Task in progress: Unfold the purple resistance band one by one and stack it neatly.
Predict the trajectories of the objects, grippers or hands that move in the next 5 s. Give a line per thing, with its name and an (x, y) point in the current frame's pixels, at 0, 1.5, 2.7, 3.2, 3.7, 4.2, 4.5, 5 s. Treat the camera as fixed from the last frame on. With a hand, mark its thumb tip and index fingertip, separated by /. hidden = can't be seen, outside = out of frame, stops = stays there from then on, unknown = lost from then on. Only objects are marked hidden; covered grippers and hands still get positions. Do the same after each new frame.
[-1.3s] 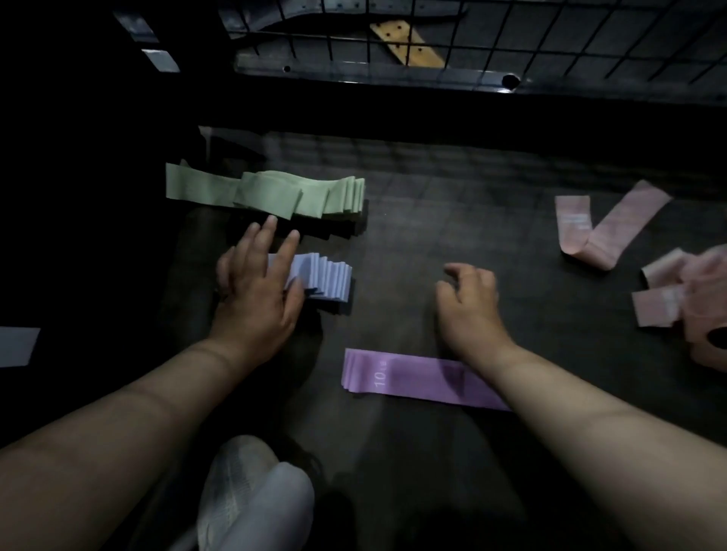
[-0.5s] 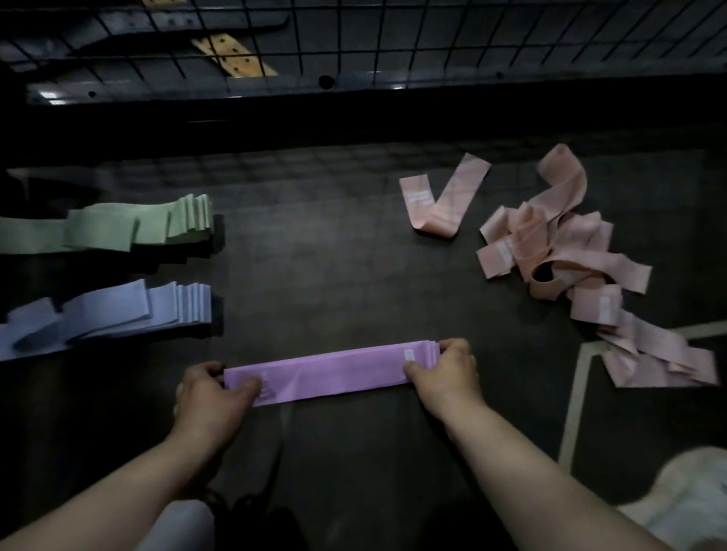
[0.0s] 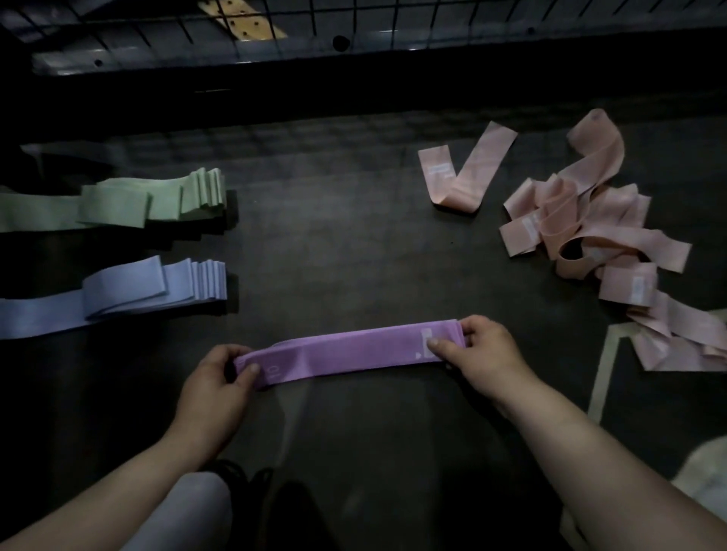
stack of purple resistance bands: (350, 351) (334, 343) (343, 351) (388, 342) (391, 342) (401, 345) (404, 344) (397, 349)
left hand: (256, 368)/(253, 358) (235, 350)/(235, 343) (258, 343)/(254, 337) (352, 333)/(345, 336) (375, 384)/(374, 312) (374, 369)/(375, 321) (374, 374)/(364, 331) (357, 363)/(352, 328)
right hand: (427, 340)/(441, 336) (426, 338)/(428, 344) (351, 363)/(342, 319) (340, 360)/(339, 348) (390, 329)/(390, 339) (427, 333)/(437, 328) (429, 333)/(458, 325) (423, 335)/(445, 330)

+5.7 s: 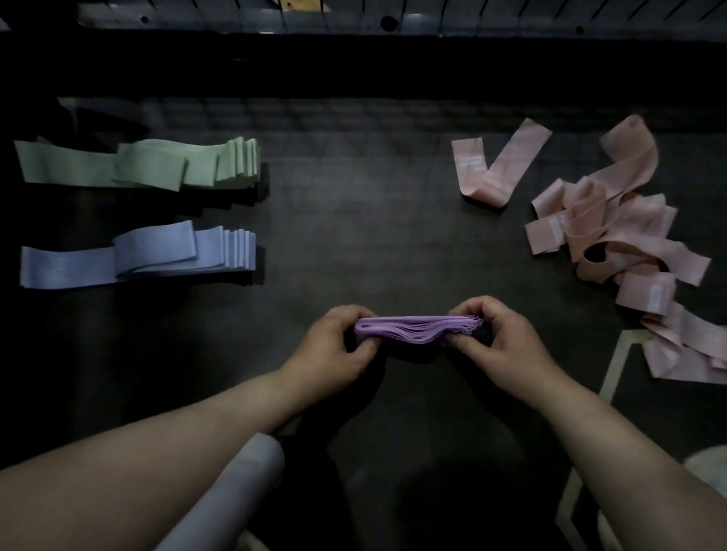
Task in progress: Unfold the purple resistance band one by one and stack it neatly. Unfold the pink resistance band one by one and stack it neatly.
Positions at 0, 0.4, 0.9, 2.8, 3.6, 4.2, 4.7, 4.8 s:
stack of purple resistance bands: (417, 328) (220, 333) (182, 340) (285, 334) stops
pink resistance band: (496, 185) (496, 185) (496, 185) (496, 185) (502, 239) (461, 300) (472, 262) (471, 268)
left hand: (373, 336)/(377, 327) (180, 349)/(184, 338) (145, 341)/(136, 333) (536, 239)/(528, 239) (499, 275)/(492, 271) (430, 246)/(417, 236) (378, 235)/(388, 227) (373, 240)/(383, 232)
right hand: (449, 338)/(451, 321) (256, 325)/(270, 310) (227, 324)/(252, 312) outside/(693, 253) (531, 220)/(526, 226) (487, 274)/(483, 250) (563, 306)/(553, 296) (555, 314)/(547, 309)

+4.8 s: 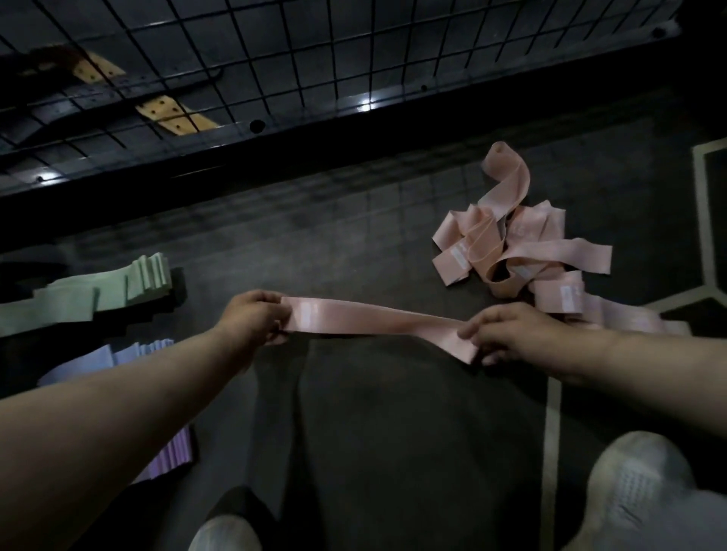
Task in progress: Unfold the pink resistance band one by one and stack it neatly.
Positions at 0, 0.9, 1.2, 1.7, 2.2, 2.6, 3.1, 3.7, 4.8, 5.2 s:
pink resistance band: (381, 319) (371, 342) (371, 342) (371, 342) (371, 342) (371, 342) (371, 342) (371, 342) hidden hidden
pink resistance band: (460, 252) (460, 252) (460, 252) (418, 225) (387, 256) (368, 286) (351, 301) (364, 233) (369, 340) (370, 343)
left hand: (286, 315)/(292, 307) (278, 335)/(271, 326) (293, 297)/(281, 280) (408, 277)/(403, 199) (372, 264)/(392, 252) (332, 333)/(341, 320) (309, 289)/(318, 272) (347, 165)/(365, 151) (272, 359)/(275, 358) (272, 357)/(274, 363)
right hand: (466, 344)/(459, 340) (465, 309)/(447, 295) (456, 271)/(436, 250) (410, 211)/(408, 186) (422, 184)/(411, 205) (457, 217)/(451, 218) (393, 241)/(389, 237) (375, 299)/(361, 278) (461, 330)/(465, 312) (463, 333)/(466, 323)

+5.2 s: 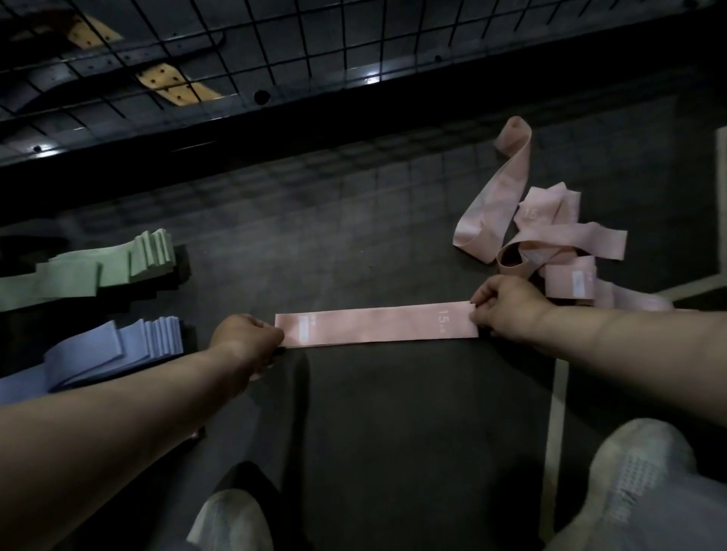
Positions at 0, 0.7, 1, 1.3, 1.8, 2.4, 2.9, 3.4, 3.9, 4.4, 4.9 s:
pink resistance band: (496, 195) (496, 195) (490, 194) (437, 230) (421, 251) (436, 208) (430, 173) (405, 184) (392, 204) (386, 182) (408, 203)
left hand: (277, 337)/(279, 342) (282, 327)/(278, 341) (291, 316)/(261, 298) (364, 268)/(371, 272) (384, 294)/(382, 263) (384, 252)/(388, 248) (389, 265)/(386, 269) (396, 259)/(404, 222) (386, 140)/(402, 116) (374, 97)/(376, 106) (356, 136)/(353, 137)
right hand: (470, 317)/(474, 307) (457, 259)/(465, 238) (454, 241)/(467, 232) (408, 290)/(409, 257) (432, 311)/(406, 280) (487, 60)/(470, 71) (469, 90)/(452, 99) (452, 78)/(430, 74) (399, 157)/(397, 136) (392, 241)/(385, 209) (411, 220)/(410, 209)

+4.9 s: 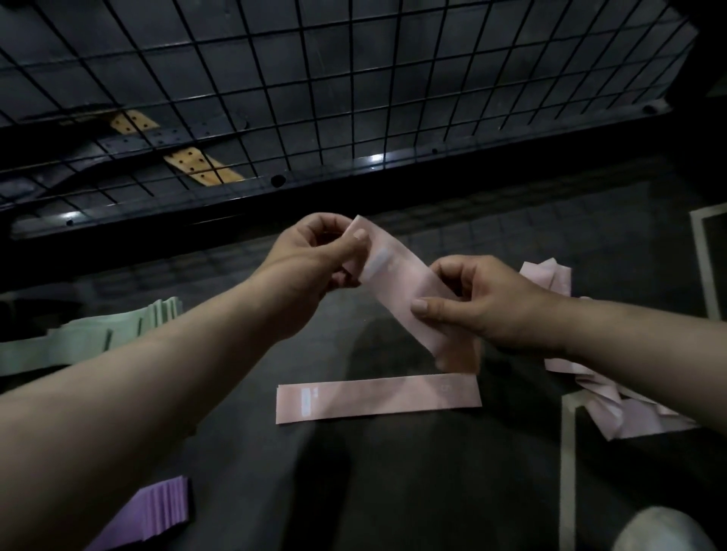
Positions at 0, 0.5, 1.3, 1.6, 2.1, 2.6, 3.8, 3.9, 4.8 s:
pink resistance band: (411, 293) (392, 308) (387, 387) (377, 400) stops
pink resistance band: (557, 312) (557, 312) (557, 312) (557, 312) (557, 312) (557, 312) (402, 286) (399, 288) (395, 273)
left hand: (363, 230)/(361, 230) (280, 254)/(293, 264) (286, 376)/(286, 387) (288, 391)/(280, 397) (299, 433)/(296, 381) (299, 421)/(289, 395) (392, 272)/(392, 266) (384, 275)/(389, 266) (368, 228)/(371, 237)
right hand: (413, 308)/(412, 295) (465, 346)/(455, 327) (479, 381)/(481, 373) (468, 396)/(477, 386) (463, 413)/(450, 368) (461, 413)/(453, 371) (414, 251)/(410, 244) (402, 265)/(401, 245) (399, 290)/(397, 277)

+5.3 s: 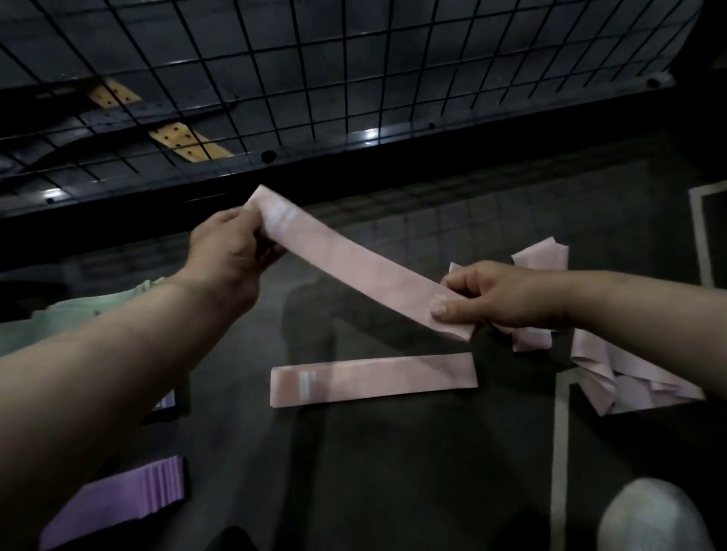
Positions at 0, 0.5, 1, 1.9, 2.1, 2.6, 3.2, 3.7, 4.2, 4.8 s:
pink resistance band: (358, 269) (373, 358) (375, 381) (375, 380) (373, 379) (376, 378) stops
pink resistance band: (525, 336) (525, 336) (525, 336) (525, 336) (525, 336) (525, 336) (487, 285) (416, 273) (381, 257) (384, 226)
left hand: (261, 206)/(269, 205) (267, 367)/(277, 365) (277, 391)/(277, 390) (293, 391)/(272, 351) (275, 376)/(262, 375) (278, 379)/(271, 378) (369, 316)/(379, 299) (391, 290)/(390, 244) (381, 267)/(395, 257) (377, 289)/(394, 248)
right hand: (432, 311)/(430, 316) (467, 348)/(466, 343) (460, 375)/(468, 358) (452, 394)/(450, 336) (464, 358)/(482, 350) (463, 359)/(475, 356) (487, 255)/(492, 256) (411, 247)/(402, 231) (392, 267)/(388, 251) (403, 173)/(397, 170)

